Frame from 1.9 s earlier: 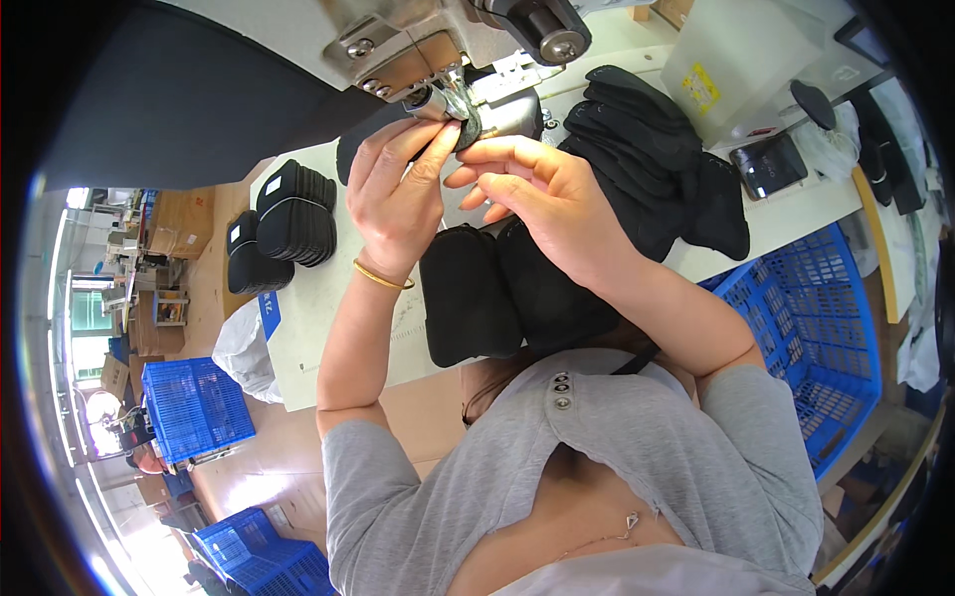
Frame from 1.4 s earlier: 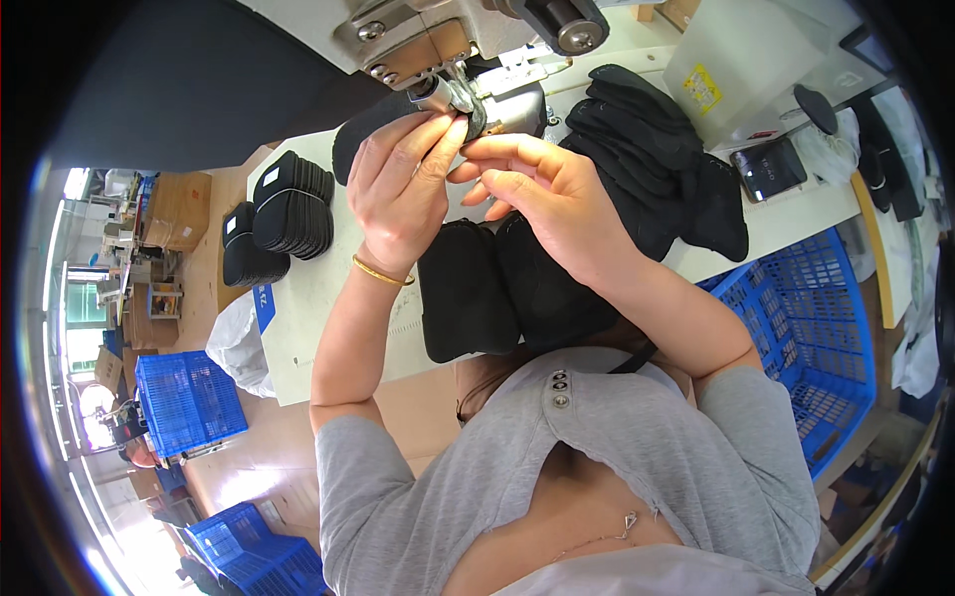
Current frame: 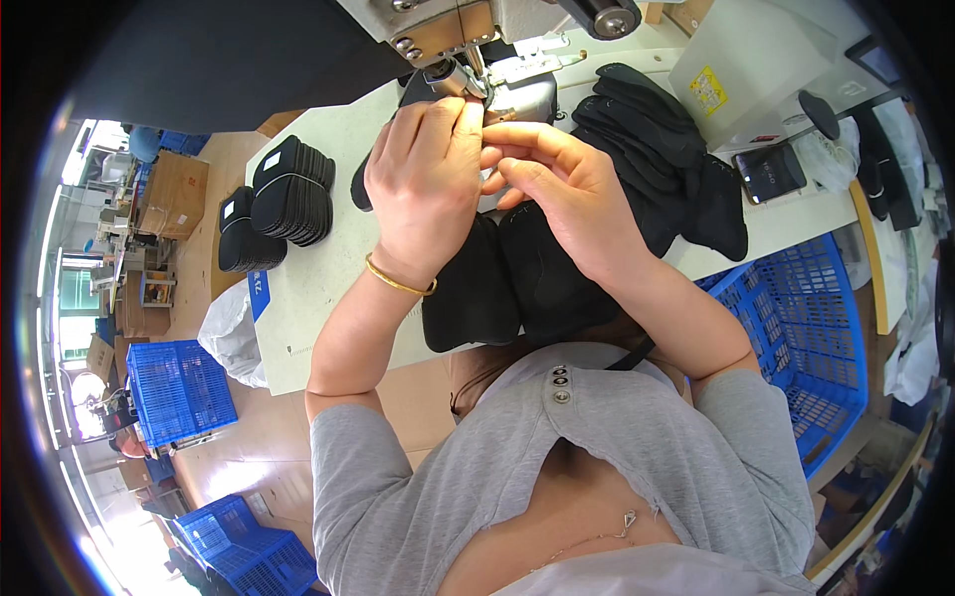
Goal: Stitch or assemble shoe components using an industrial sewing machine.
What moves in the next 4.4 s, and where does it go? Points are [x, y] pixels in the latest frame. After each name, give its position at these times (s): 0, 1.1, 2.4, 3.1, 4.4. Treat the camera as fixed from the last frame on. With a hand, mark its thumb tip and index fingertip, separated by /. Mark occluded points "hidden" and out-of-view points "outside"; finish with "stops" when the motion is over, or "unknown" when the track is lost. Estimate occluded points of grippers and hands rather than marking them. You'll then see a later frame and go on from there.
black padded shoe tongue: [410, 107] [454, 142] [460, 151] hidden hidden
black embossed shoe tongue panel: [718, 209] [718, 209] [718, 209] [713, 204] [538, 223]
black fabric tongue lining: [472, 291] [472, 291] [472, 291] [472, 291] [465, 266]
left hand: [483, 142]/[472, 104] [441, 166]/[474, 127] [455, 178]/[427, 117] [406, 101]/[362, 87] [486, 257]/[414, 218]
right hand: [504, 160]/[480, 133] [471, 184]/[494, 203] [489, 151]/[473, 167] [702, 241]/[714, 204] [545, 226]/[561, 184]

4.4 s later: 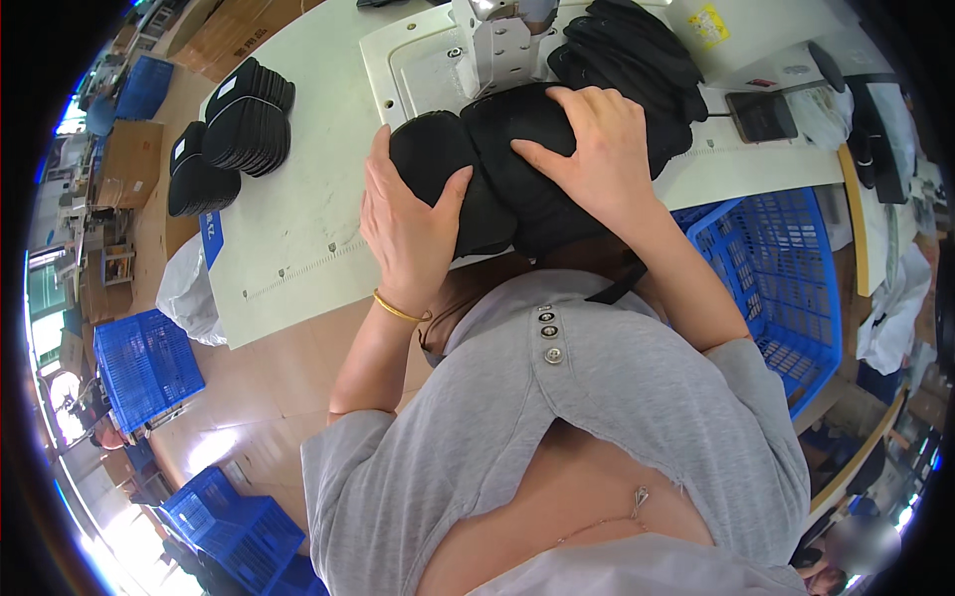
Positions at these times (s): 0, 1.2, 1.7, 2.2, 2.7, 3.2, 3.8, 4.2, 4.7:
black embossed shoe tongue panel: [525, 131] [486, 59] [480, 57] [466, 36] [439, 17] [439, 10] outside outside outside
black fabric tongue lining: [445, 171] [439, 113] [437, 97] [424, 63] [433, 15] [433, 12] outside outside outside
left hand: [464, 169]/[385, 125] [408, 108]/[397, 81] [406, 91]/[392, 68] [413, 58]/[392, 34] outside outside [446, 46]/[480, 11] [435, 51]/[473, 11] [438, 41]/outside
right hand: [531, 137]/[552, 93] [539, 143]/[536, 129] [531, 136]/[544, 131] [522, 116]/[514, 112] [517, 14]/[495, 43] [511, 13]/[487, 40] [491, 72]/[463, 44] [467, 80]/[436, 35] [446, 70]/[418, 29]

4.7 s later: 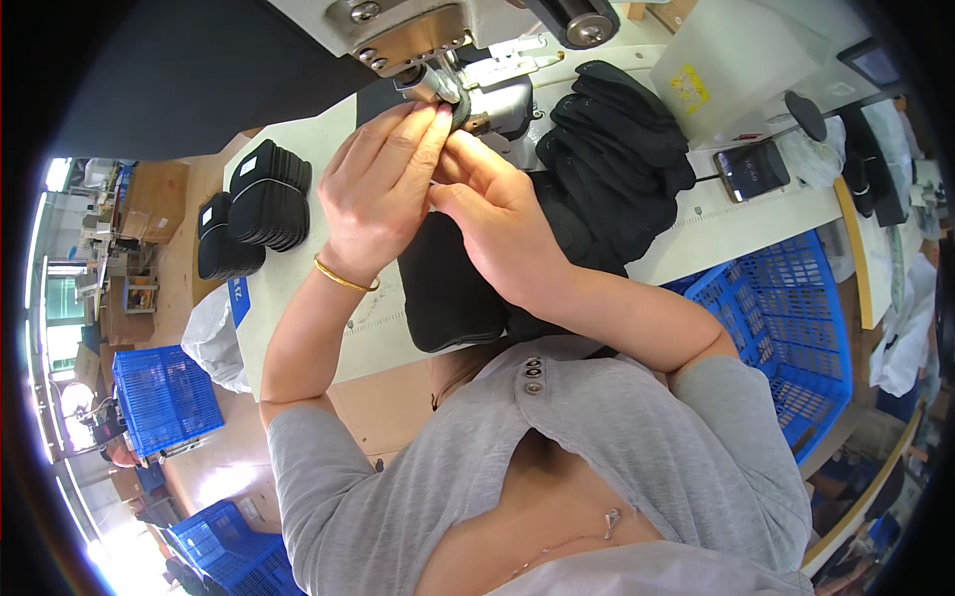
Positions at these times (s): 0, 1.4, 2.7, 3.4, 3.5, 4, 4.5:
black embossed shoe tongue panel: [391, 104] [448, 124] [438, 132] [410, 121] [414, 121] [408, 124] [390, 123]
black fabric tongue lining: [388, 104] [448, 119] [435, 130] [408, 117] [410, 119] [406, 122] [387, 120]
left hand: [426, 156]/[441, 110] [435, 130]/[443, 114] [459, 191]/[478, 148] [449, 163]/[467, 126] [456, 164]/[472, 134] [459, 175]/[474, 141] [454, 183]/[470, 139]
right hand: [432, 190]/[405, 150] [437, 179]/[423, 193] [499, 176]/[471, 171] [486, 154]/[462, 158] [486, 156]/[461, 165] [484, 167]/[453, 162] [488, 156]/[456, 160]

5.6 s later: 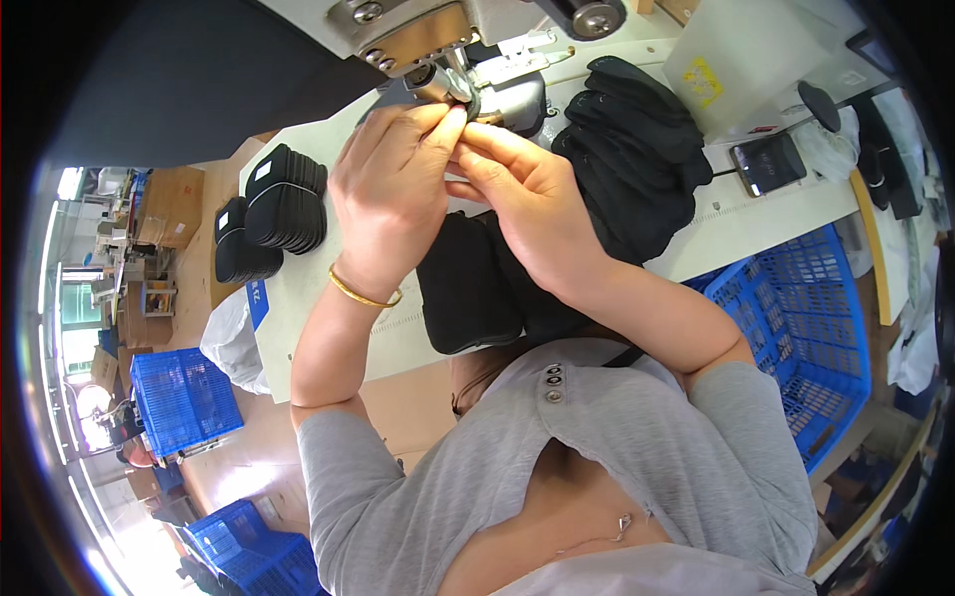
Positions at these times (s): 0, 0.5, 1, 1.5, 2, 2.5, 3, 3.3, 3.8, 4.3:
black embossed shoe tongue panel: [403, 98] [417, 97] [423, 93] [430, 130] [440, 139] [427, 113] [466, 141] [421, 228] [499, 269] [501, 269]
black fabric tongue lining: [400, 97] [414, 95] [420, 92] [427, 127] [436, 136] [424, 110] [466, 138] [442, 159] [495, 191] [500, 194]
left hand: [437, 153]/[456, 112] [453, 143]/[467, 111] [450, 125]/[462, 112] [424, 198]/[443, 142] [474, 211]/[485, 166] [472, 169]/[481, 135] [458, 158]/[456, 118] [354, 256]/[347, 219] [442, 294]/[439, 271] [444, 302]/[436, 280]
right hand: [463, 147]/[435, 128] [487, 160]/[459, 130] [494, 159]/[466, 135] [463, 173]/[445, 160] [490, 174]/[487, 188] [485, 147]/[471, 156] [487, 156]/[462, 150] [526, 201]/[527, 157] [532, 219]/[529, 204] [532, 222]/[530, 208]

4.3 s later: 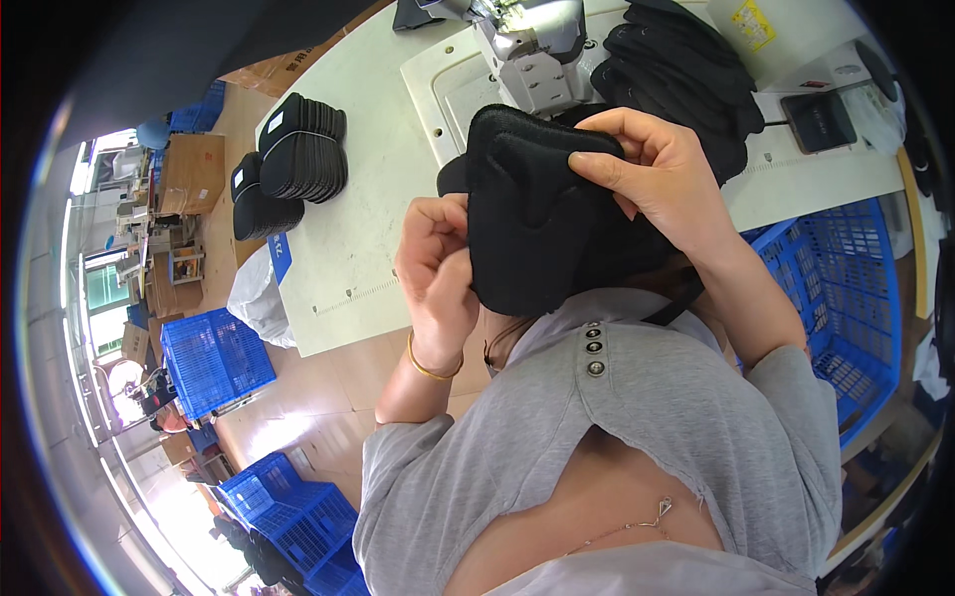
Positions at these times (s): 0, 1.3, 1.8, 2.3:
black embossed shoe tongue panel: [537, 209] [526, 235] [526, 253] [441, 197]
black fabric tongue lining: [534, 125] [514, 159] [519, 176] [439, 136]
left hand: [474, 245]/[464, 221] [458, 184]/[461, 163] [458, 172]/[468, 171] [399, 148]/[396, 128]
right hand: [572, 157]/[568, 142] [581, 153]/[562, 149] [575, 165]/[570, 181] [600, 141]/[578, 146]

